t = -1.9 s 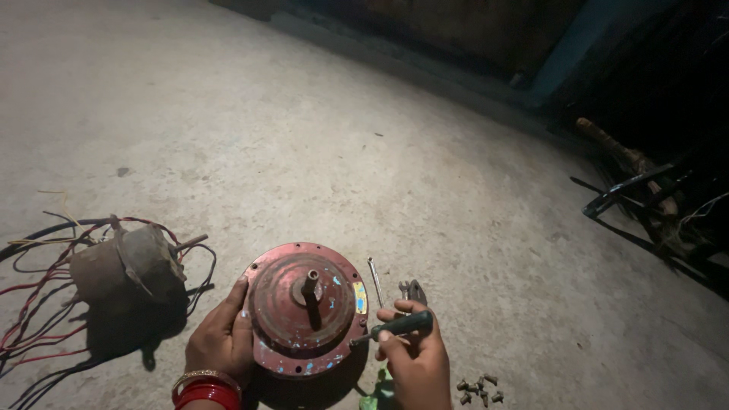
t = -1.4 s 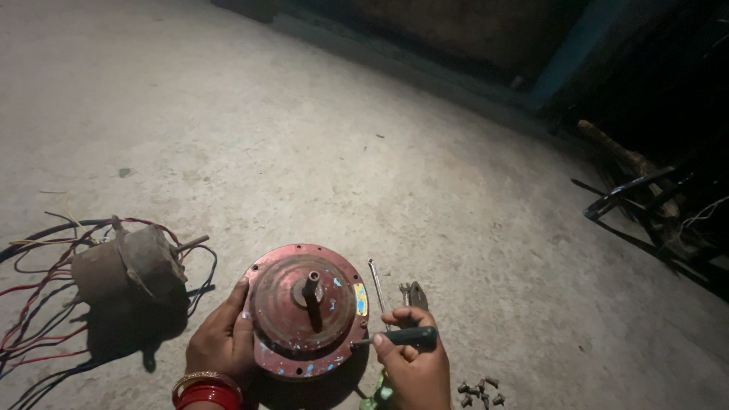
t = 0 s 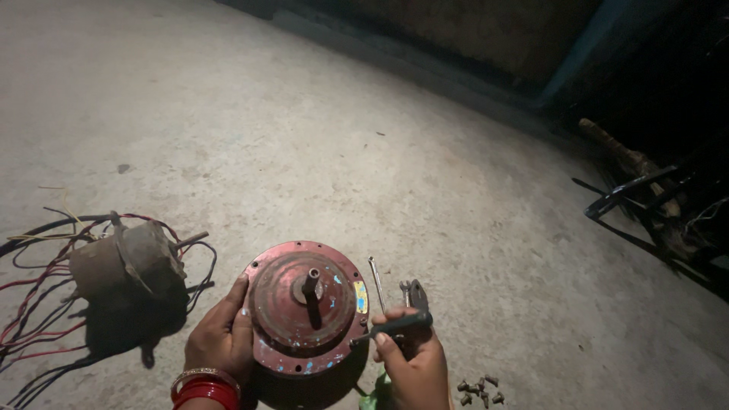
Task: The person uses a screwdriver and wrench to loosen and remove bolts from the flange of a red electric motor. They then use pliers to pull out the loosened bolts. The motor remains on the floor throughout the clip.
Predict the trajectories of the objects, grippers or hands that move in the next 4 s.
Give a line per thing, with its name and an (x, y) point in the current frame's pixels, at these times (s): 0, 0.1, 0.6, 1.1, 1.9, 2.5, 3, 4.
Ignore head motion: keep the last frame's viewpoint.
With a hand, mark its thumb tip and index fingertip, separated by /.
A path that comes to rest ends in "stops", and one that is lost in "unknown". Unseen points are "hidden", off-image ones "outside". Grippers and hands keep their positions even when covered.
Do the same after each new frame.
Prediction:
green-handled screwdriver: (396, 326) (398, 331) (397, 330) (398, 334) (400, 335) (397, 346) (402, 338) (398, 334)
right hand: (380, 335)/(392, 313) (374, 337)/(394, 320) (376, 337)/(394, 317) (380, 341)/(391, 323) (375, 338)/(397, 331) (377, 350)/(387, 322) (373, 337)/(393, 339) (371, 335)/(390, 327)

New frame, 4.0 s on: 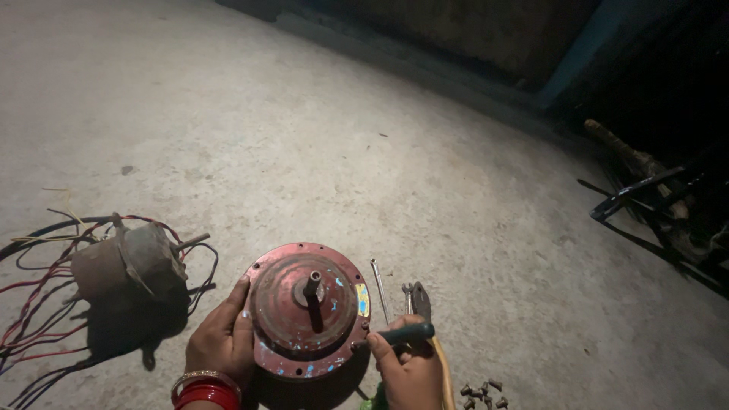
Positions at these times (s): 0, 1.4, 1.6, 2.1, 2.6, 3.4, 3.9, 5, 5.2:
green-handled screwdriver: (399, 335) (399, 336) (399, 334) (402, 335) (400, 332) (402, 339) (400, 337) (402, 350) (413, 342)
right hand: (371, 336)/(390, 329) (383, 344)/(397, 317) (376, 340)/(396, 327) (384, 337)/(396, 323) (389, 342)/(398, 320) (379, 337)/(400, 330) (389, 339)/(395, 329) (381, 339)/(396, 343) (393, 333)/(404, 332)

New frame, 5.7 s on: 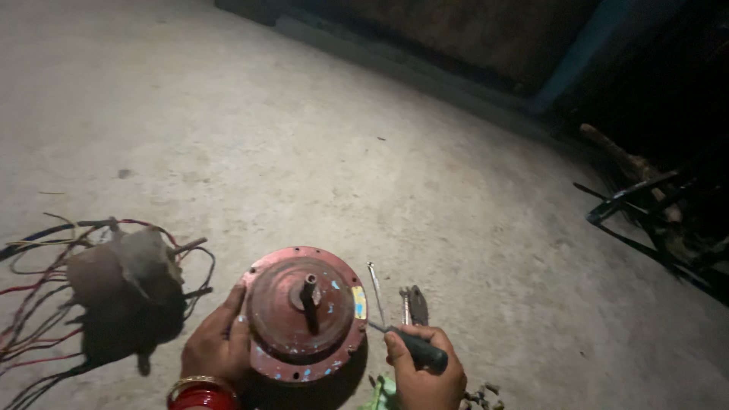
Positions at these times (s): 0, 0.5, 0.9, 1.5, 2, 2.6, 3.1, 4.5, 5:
green-handled screwdriver: (412, 346) (405, 347) (401, 348) (401, 347) (396, 344) (397, 347) (395, 341) (397, 348) (397, 348)
right hand: (389, 335)/(402, 333) (384, 338)/(400, 331) (381, 336)/(395, 333) (378, 338)/(391, 341) (379, 349)/(385, 329) (383, 351)/(386, 329) (384, 348)/(392, 319) (368, 344)/(389, 336) (372, 349)/(393, 345)

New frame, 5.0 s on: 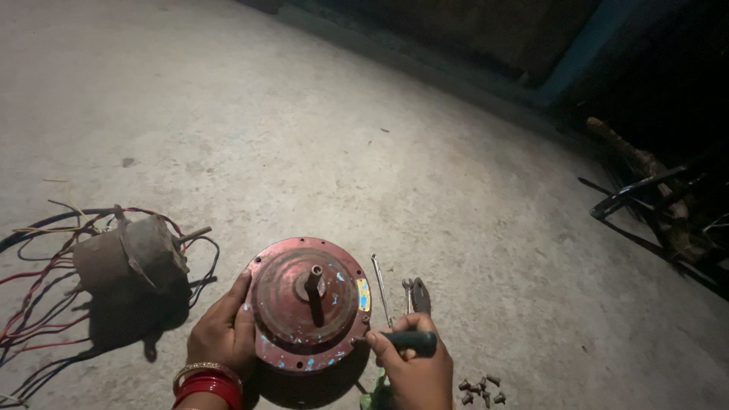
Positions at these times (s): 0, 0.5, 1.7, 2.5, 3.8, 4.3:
green-handled screwdriver: (400, 339) (398, 334) (397, 334) (401, 335) (401, 327) (402, 323)
right hand: (375, 340)/(396, 337) (379, 335)/(394, 321) (378, 338)/(395, 333) (382, 335)/(401, 312) (384, 335)/(396, 313) (380, 329)/(399, 320)

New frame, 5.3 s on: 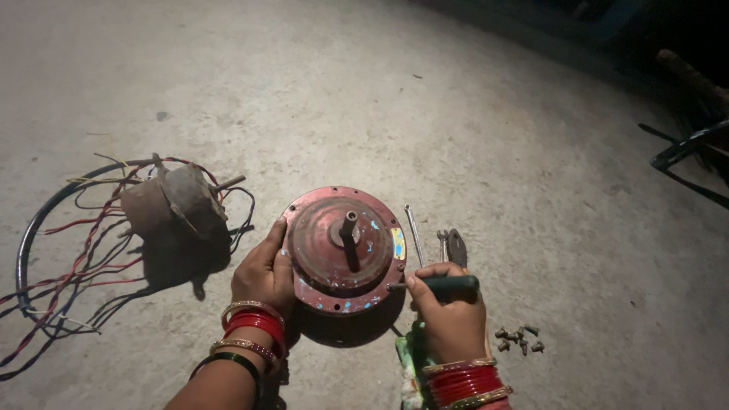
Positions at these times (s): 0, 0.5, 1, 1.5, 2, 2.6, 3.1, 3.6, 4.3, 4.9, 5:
right hand: (409, 280)/(419, 277) (407, 283)/(421, 279) (413, 285)/(434, 262) (414, 288)/(431, 264) (409, 282)/(431, 275) (407, 285)/(422, 275) (405, 287)/(418, 275) (408, 284)/(420, 266) (420, 282)/(437, 263) (427, 278)/(449, 261) (426, 279)/(443, 264)

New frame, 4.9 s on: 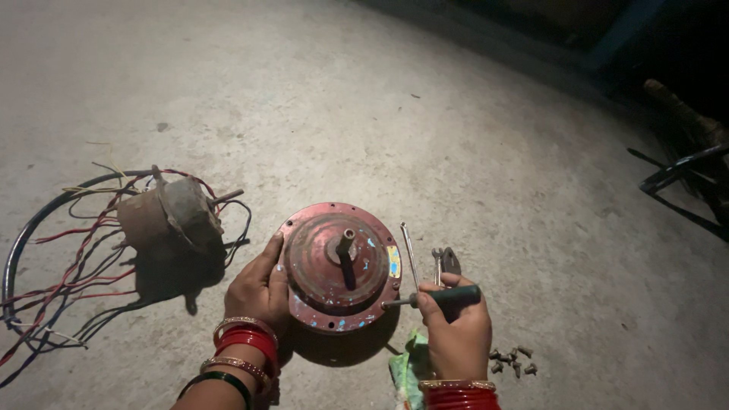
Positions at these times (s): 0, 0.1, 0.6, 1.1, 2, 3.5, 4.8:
right hand: (422, 296)/(444, 279) (421, 296)/(438, 282) (416, 301)/(438, 280) (421, 299)/(444, 284) (417, 291)/(433, 287) (417, 300)/(472, 267) (415, 300)/(444, 274)

